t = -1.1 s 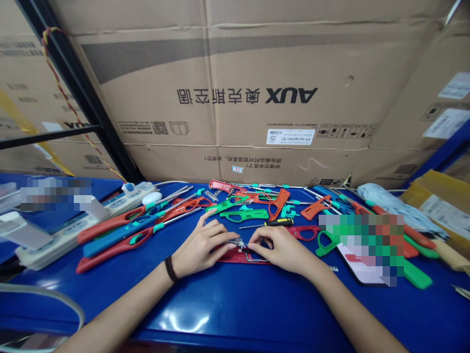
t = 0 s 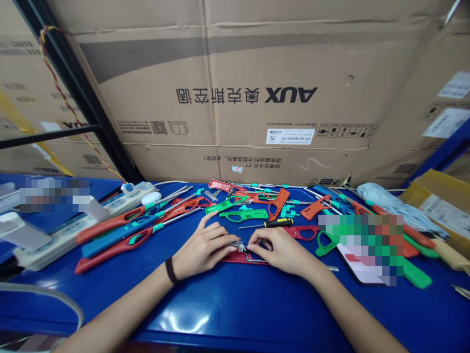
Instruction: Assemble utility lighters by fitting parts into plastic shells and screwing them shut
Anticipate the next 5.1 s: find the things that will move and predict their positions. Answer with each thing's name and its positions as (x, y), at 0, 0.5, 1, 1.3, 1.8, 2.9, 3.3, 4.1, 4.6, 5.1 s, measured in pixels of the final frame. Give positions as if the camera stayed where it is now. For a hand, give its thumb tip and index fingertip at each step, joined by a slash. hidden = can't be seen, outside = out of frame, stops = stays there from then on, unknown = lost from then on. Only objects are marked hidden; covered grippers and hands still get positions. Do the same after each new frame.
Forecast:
red shell cover half: (301, 232) (301, 232) (301, 232) (301, 232) (301, 232) (301, 232) (301, 232) (301, 232) (280, 217) (253, 210)
left hand: (233, 248)/(242, 242) (233, 246)/(241, 241) (233, 248)/(241, 244) (232, 253)/(241, 251) (233, 258)/(241, 248) (226, 250)/(230, 250) (230, 249)/(225, 258) (230, 221)/(234, 219) (227, 217)/(236, 213) (249, 217)/(255, 239)
right hand: (250, 247)/(249, 252) (250, 247)/(248, 251) (249, 248)/(248, 253) (248, 252)/(247, 258) (248, 254)/(246, 256) (277, 233)/(274, 236) (267, 214)/(265, 217) (291, 201)/(288, 202) (286, 231)/(282, 229) (256, 238)/(255, 247)

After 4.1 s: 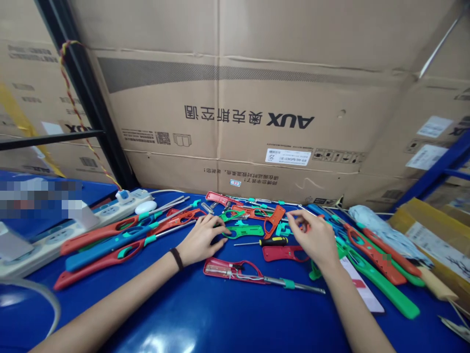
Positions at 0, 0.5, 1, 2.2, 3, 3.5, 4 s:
red lighter body with metal wand: (239, 273) (239, 273) (239, 273) (246, 276) stops
red shell cover half: (282, 253) (278, 240) (255, 242) (241, 272) (241, 256) (242, 269) (242, 271)
left hand: (226, 237)/(230, 234) (224, 233)/(233, 229) (247, 237)/(252, 260) (240, 284)/(239, 264) (235, 266)/(246, 240) (240, 282)/(249, 258) (239, 280)/(249, 262)
right hand: (288, 220)/(285, 222) (281, 251)/(277, 249) (252, 259)/(251, 269) (280, 283)/(268, 287) (291, 291)/(266, 283) (286, 287)/(270, 284) (289, 288)/(270, 283)

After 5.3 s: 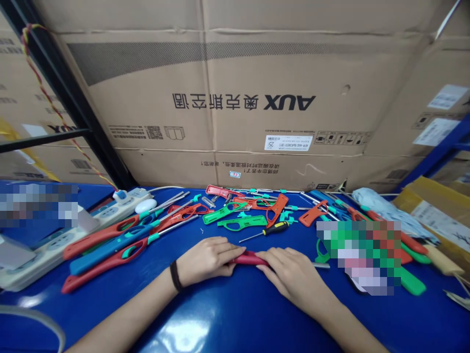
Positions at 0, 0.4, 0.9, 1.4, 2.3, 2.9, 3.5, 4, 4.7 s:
red lighter body with metal wand: (248, 260) (248, 254) (248, 260) (250, 273) (250, 273) (250, 273) (251, 272) (252, 273) (266, 269)
red shell cover half: (247, 257) (247, 252) (246, 258) (248, 271) (248, 271) (248, 271) (248, 270) (249, 271) (263, 266)
black and yellow screwdriver: (275, 228) (275, 228) (275, 228) (275, 228) (273, 231) (274, 230) (274, 231) (277, 230) (293, 200)
small screw: (202, 230) (202, 230) (202, 230) (202, 230) (202, 234) (223, 265) (223, 265) hidden hidden
left hand: (239, 264)/(248, 252) (237, 257)/(240, 249) (235, 268)/(241, 247) (199, 227)/(204, 225) (201, 233)/(201, 234) (224, 266)/(223, 268) (223, 267)/(222, 271) (224, 284)/(225, 271) (240, 265)/(247, 253)
right hand: (261, 264)/(257, 257) (268, 257)/(264, 252) (274, 263)/(268, 260) (273, 252)/(271, 253) (277, 235)/(271, 229) (277, 233)/(272, 230) (277, 233)/(272, 230) (291, 234)/(282, 225) (293, 197)/(297, 192)

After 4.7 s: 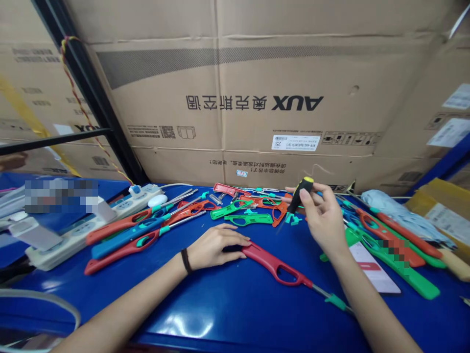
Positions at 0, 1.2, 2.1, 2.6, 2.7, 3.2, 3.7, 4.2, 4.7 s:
black and yellow screwdriver: (300, 195) (258, 208) (257, 220) (263, 221) (255, 222) (259, 221) (260, 221) stops
left hand: (246, 258)/(253, 248) (248, 262)/(252, 247) (251, 265)/(255, 251) stops
right hand: (299, 192)/(303, 188) (257, 207)/(262, 200) (260, 209)/(254, 211) (260, 211)/(259, 214) (261, 209)/(252, 216) (255, 216)/(260, 211) (265, 207)/(255, 213) (254, 217)/(258, 214) (266, 210)/(258, 215)

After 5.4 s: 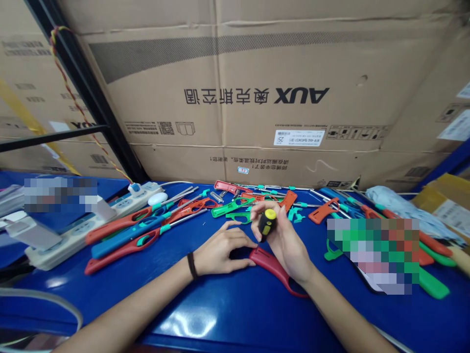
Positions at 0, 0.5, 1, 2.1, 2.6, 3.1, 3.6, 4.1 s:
red lighter body with metal wand: (274, 267) (272, 268) (283, 276) (295, 295) (290, 294) (293, 301) (279, 265) (129, 222)
red shell cover half: (271, 264) (269, 265) (280, 273) (291, 291) (286, 290) (289, 297) (277, 261) (127, 221)
black and yellow screwdriver: (267, 222) (257, 228) (328, 201) (351, 314) (348, 314) (351, 310) (336, 275) (280, 249)
left hand: (255, 266)/(259, 252) (256, 266)/(257, 253) (256, 266)/(261, 253) (296, 323)/(287, 280) (293, 320)/(290, 277) (296, 328)/(294, 281) (271, 274)/(271, 242) (147, 220)/(141, 213)
right hand: (272, 209)/(257, 216) (252, 227)/(256, 223) (357, 186)/(346, 193) (337, 311)/(331, 303) (333, 306)/(326, 298) (327, 310)/(327, 310) (317, 272)/(311, 271) (264, 249)/(275, 255)

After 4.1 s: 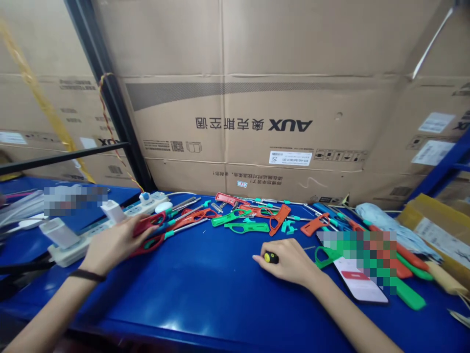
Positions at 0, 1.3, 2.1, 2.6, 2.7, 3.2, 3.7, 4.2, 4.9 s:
red lighter body with metal wand: (143, 226) (132, 225) stops
red shell cover half: (142, 225) (130, 224) stops
orange shell half: (187, 219) (197, 209) (185, 243) (200, 254) (200, 262) (213, 255) (235, 233) (217, 245) (222, 247)
left hand: (156, 225)/(150, 219) (206, 202)/(205, 201) (205, 227)/(205, 237) (219, 241)/(225, 246) (223, 255)/(228, 262) (233, 241)/(235, 245) (232, 210)/(239, 200) (231, 216)/(245, 211) (241, 243)/(246, 241)
right hand: (257, 256)/(267, 263) (266, 239)/(267, 238) (266, 239)/(268, 233) (267, 238)/(269, 233) (267, 238)/(269, 233) (267, 239)/(270, 232) (267, 239)/(270, 232) (268, 239)/(272, 231) (273, 227)/(276, 221)

